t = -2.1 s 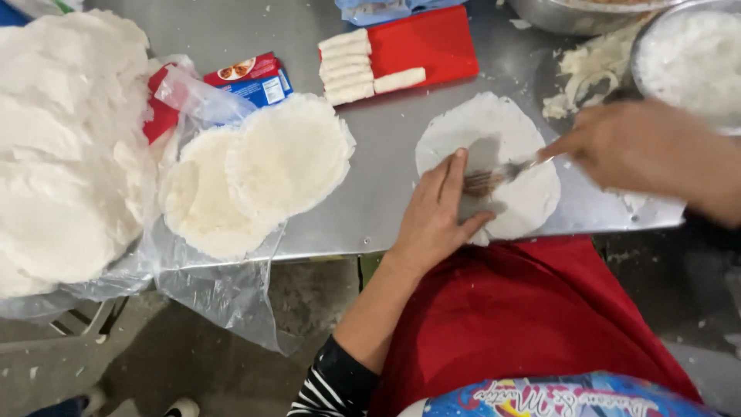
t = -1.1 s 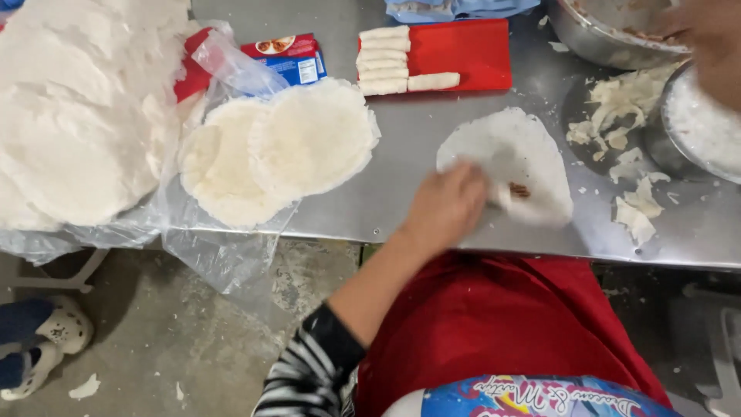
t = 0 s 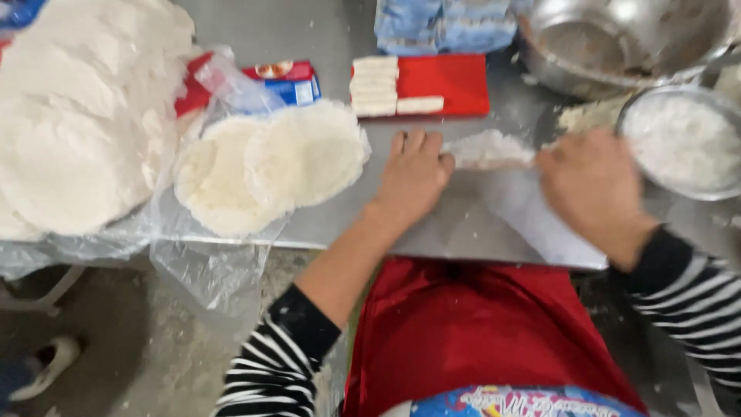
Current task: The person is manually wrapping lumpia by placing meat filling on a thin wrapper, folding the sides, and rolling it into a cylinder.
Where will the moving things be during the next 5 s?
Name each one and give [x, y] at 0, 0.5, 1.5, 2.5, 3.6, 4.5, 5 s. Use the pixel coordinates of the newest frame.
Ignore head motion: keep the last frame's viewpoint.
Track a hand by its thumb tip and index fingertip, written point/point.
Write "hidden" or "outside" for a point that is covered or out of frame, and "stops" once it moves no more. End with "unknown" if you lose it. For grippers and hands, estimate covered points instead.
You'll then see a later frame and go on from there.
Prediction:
lumpia wrapper with meat filling: [490, 155] [466, 209] [476, 213] [476, 200] [498, 169] [421, 92] [419, 93]
thin stack of round lumpia wrappers: [308, 154] [308, 154] [308, 154] [308, 154] [308, 154] [305, 154] [336, 103]
left hand: [440, 169]/[438, 169] [429, 242]/[432, 233] [490, 259]/[502, 243] [497, 263]/[495, 224] [483, 179]/[489, 158] [419, 142]/[378, 93] [325, 113]/[332, 124]
right hand: [553, 173]/[551, 174] [497, 243]/[472, 227] [518, 204]/[499, 167] [498, 234]/[496, 223] [501, 175]/[498, 165] [456, 96]/[430, 85] [495, 159]/[484, 148]

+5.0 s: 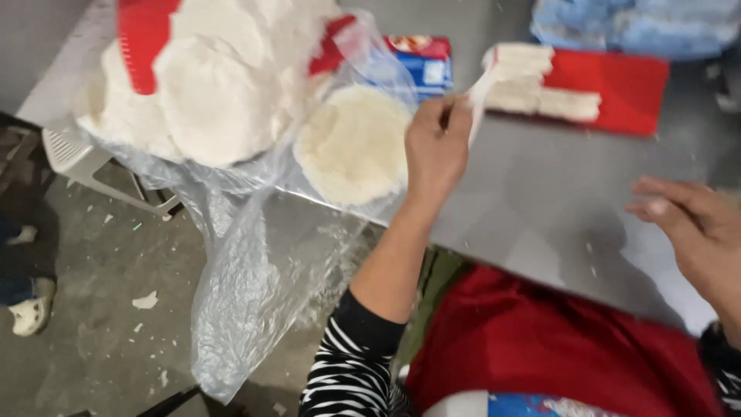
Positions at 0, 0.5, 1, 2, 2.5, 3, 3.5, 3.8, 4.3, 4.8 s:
thin stack of round lumpia wrappers: [478, 98] [591, 203] [607, 211] [596, 212] [585, 217] [580, 237] [556, 232] [563, 252] [538, 246] [569, 256]
left hand: [466, 109]/[468, 120] [532, 208]/[532, 211] [548, 223]/[550, 223] [543, 224]/[535, 176] [545, 233]/[530, 174] [540, 234]/[549, 197] [528, 212]/[520, 186] [550, 244]/[566, 221] [513, 203]/[530, 186] [566, 231]/[569, 206]
right hand: [654, 201]/[641, 184] [624, 230]/[640, 203] [568, 237]/[570, 218] [561, 224]/[564, 211] [571, 219]/[571, 213] [570, 229]/[583, 196] [588, 217]/[581, 205] [579, 232]/[577, 214] [615, 235]/[602, 226] [607, 231]/[591, 226]

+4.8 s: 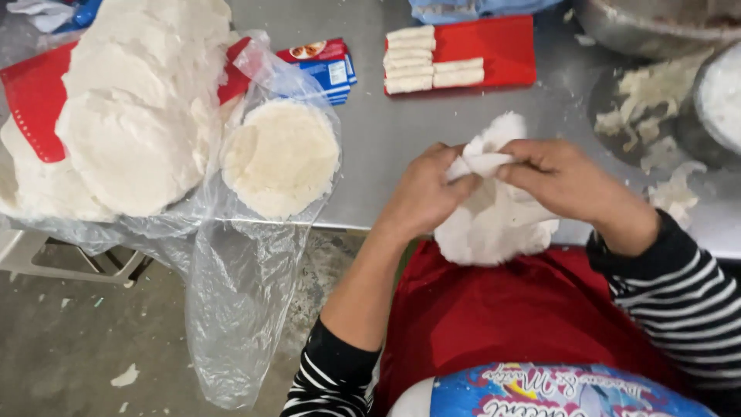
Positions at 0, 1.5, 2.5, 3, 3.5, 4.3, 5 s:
metal fork: hidden outside outside outside outside outside [716, 46]
thin white lumpia wrapper: hidden [548, 182] [547, 148] [529, 152] [536, 151] [551, 162] [551, 162]
thin stack of round lumpia wrappers: [492, 203] [348, 149] stops
left hand: [474, 179]/[474, 157] [487, 181]/[432, 93] [448, 235]/[479, 173] unknown
right hand: [508, 169]/[495, 169] [539, 173]/[528, 161] [739, 133]/outside [508, 166]/[520, 102] [550, 227]/[555, 167] outside outside

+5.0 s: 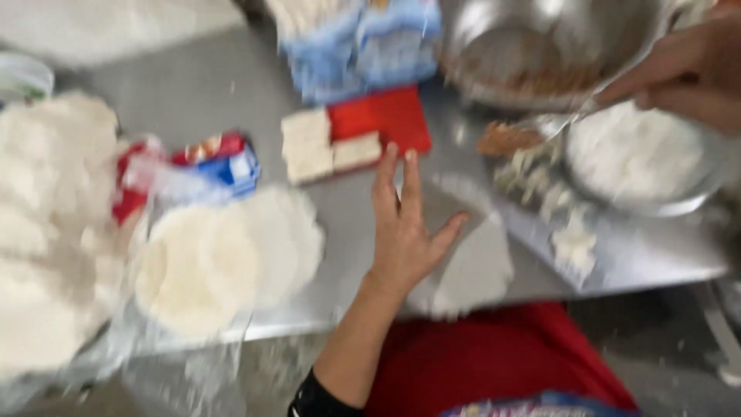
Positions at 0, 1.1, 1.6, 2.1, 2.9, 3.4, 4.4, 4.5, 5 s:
metal fork: [562, 120] hidden hidden hidden hidden [558, 88] stops
thin white lumpia wrapper: [457, 249] [442, 246] [449, 211] [433, 217] [432, 263] [434, 260] [430, 260] [431, 257] [434, 254]
left hand: [466, 212]/[410, 157] [443, 334]/[430, 280] [411, 199]/[402, 180] [410, 238]/[403, 233] [396, 294]/[401, 290] [432, 297]/[446, 279] [458, 309]/[450, 277] [456, 312]/[444, 281] [443, 320]/[440, 290]

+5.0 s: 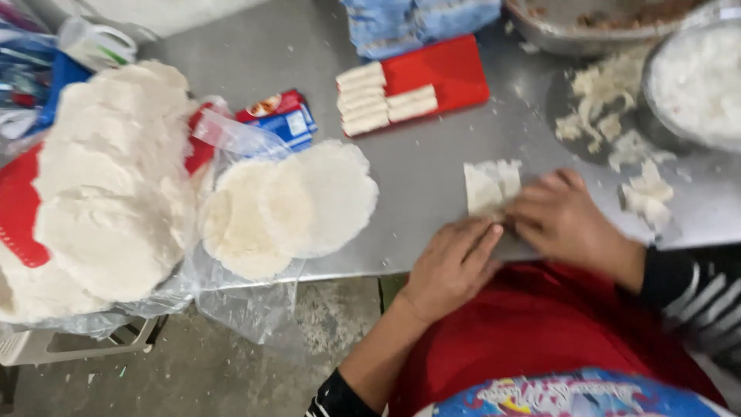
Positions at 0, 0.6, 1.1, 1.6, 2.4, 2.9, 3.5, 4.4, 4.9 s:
thin white lumpia wrapper: [492, 191] [495, 183] [494, 170] [491, 137] [430, 65] [408, 80] stops
thin stack of round lumpia wrappers: [317, 199] [317, 199] [317, 199] [317, 199] [317, 199] [317, 195] [466, 173] [467, 171] [479, 175]
left hand: [499, 257]/[498, 223] [491, 199]/[480, 187] [489, 178]/[487, 169] [485, 150]/[483, 129] [417, 119]/[362, 78] [392, 170]/[350, 147] [403, 139]/[419, 143] [400, 199]/[399, 192] [421, 204]/[409, 188]
right hand: [511, 217]/[512, 218] [508, 192]/[516, 185] [505, 170]/[514, 163] [504, 136]/[495, 123] [460, 62]/[455, 68] [477, 68]/[458, 46] [492, 195]/[484, 145] [436, 191]/[431, 188] [432, 195]/[431, 185]

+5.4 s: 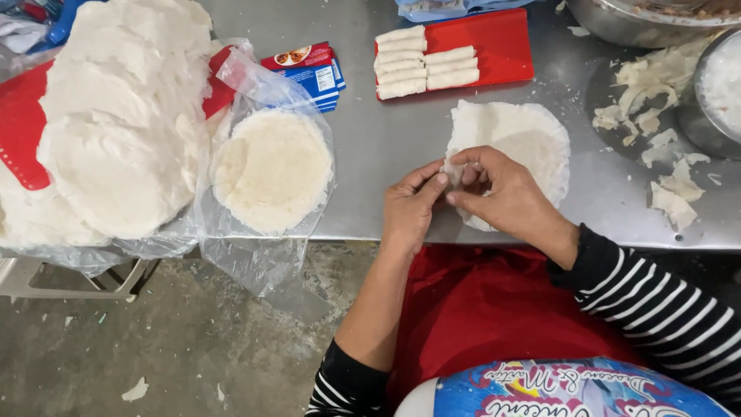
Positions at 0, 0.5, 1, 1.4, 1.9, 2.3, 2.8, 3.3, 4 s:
thin stack of round lumpia wrappers: [509, 160] [509, 159] [484, 156] [492, 192] [493, 206] [480, 210] [478, 201] [489, 204] [405, 174]
left hand: [448, 175]/[445, 162] [448, 180]/[450, 164] [435, 169]/[432, 156] [446, 198]/[437, 171] [462, 185]/[465, 169] [447, 177]/[441, 162] [460, 171]/[459, 148] [451, 175]/[450, 139] [423, 200]/[429, 158]
right hand: [452, 202]/[454, 164] [467, 176]/[467, 160] [491, 163]/[486, 162] [479, 166]/[473, 155] [490, 176]/[486, 162] [484, 170]/[475, 166] [485, 178]/[476, 157] [495, 152]/[493, 153] [478, 193]/[469, 179]

